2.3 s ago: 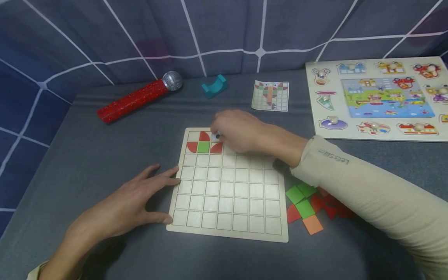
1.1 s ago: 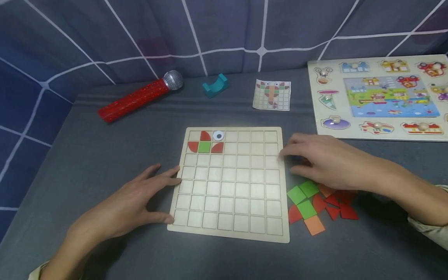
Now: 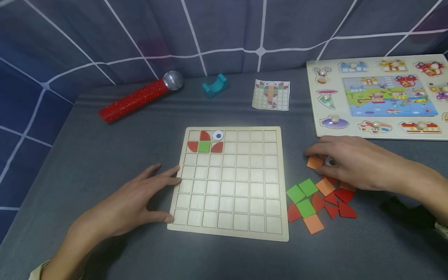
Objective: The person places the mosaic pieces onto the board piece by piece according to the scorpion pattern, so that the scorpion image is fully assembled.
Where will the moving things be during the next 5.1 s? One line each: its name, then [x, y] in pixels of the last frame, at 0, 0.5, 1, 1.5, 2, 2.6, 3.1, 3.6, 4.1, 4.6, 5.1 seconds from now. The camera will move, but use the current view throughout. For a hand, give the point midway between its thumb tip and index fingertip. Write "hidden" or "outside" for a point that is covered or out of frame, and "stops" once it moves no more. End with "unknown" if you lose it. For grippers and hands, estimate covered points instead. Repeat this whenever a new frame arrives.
orange square tile: [315, 163] [293, 159] [257, 154] [231, 146] stops
right hand: [310, 166] [291, 166] [255, 157] [231, 149] [227, 149] [229, 151] [248, 154] [290, 171] [328, 181] [332, 184] [325, 176]

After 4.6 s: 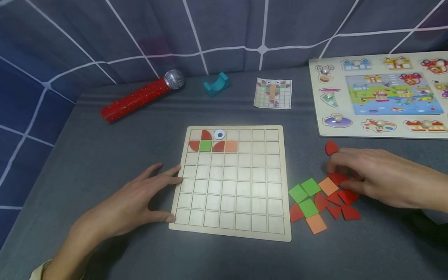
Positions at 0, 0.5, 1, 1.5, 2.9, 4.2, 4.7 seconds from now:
red quarter-circle tile: [337, 178] [338, 173] [300, 160] [258, 148] [244, 146] stops
right hand: [335, 184] [328, 176] [296, 163] [254, 147] [249, 151] [262, 149] [308, 162]

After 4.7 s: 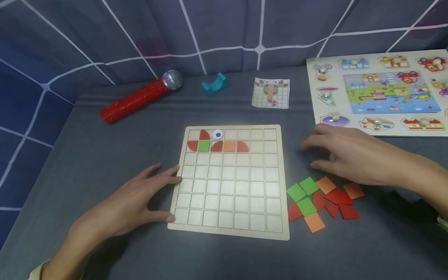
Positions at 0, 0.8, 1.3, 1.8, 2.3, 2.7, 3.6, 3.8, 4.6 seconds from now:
white round eye piece: [334, 158] [337, 158] [337, 162] [310, 158] [256, 136] [243, 133] stops
right hand: [306, 161] [335, 167] [335, 167] [307, 161] [254, 137] [240, 136] [240, 138] [242, 138] [252, 139]

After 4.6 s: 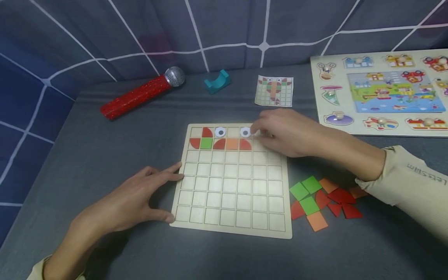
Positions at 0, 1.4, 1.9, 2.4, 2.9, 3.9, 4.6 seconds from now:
red quarter-circle tile: hidden [331, 150] [324, 151] [310, 148] [274, 138] [258, 133] [259, 133]
right hand: [256, 137] [322, 153] [321, 157] [308, 154] [272, 143] [258, 137] [259, 137]

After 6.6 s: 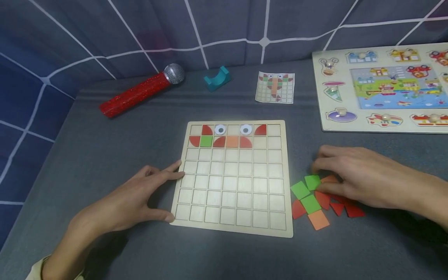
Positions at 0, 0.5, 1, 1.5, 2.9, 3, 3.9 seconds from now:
green square tile: [312, 182] [302, 170] [270, 149] [259, 142] stops
right hand: [313, 187] [305, 178] [272, 153] [259, 142] [276, 150] [283, 155] [336, 196]

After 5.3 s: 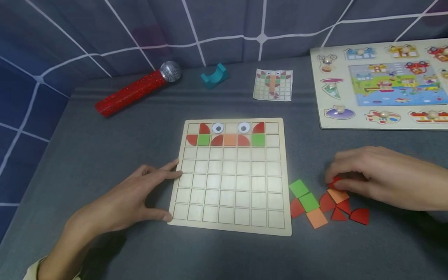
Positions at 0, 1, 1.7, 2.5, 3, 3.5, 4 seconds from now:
red quarter-circle tile: [335, 184] [279, 143] [274, 145] [272, 140] stops
right hand: [331, 190] [277, 145] [273, 147] [270, 141] [270, 141] [272, 140] [285, 172]

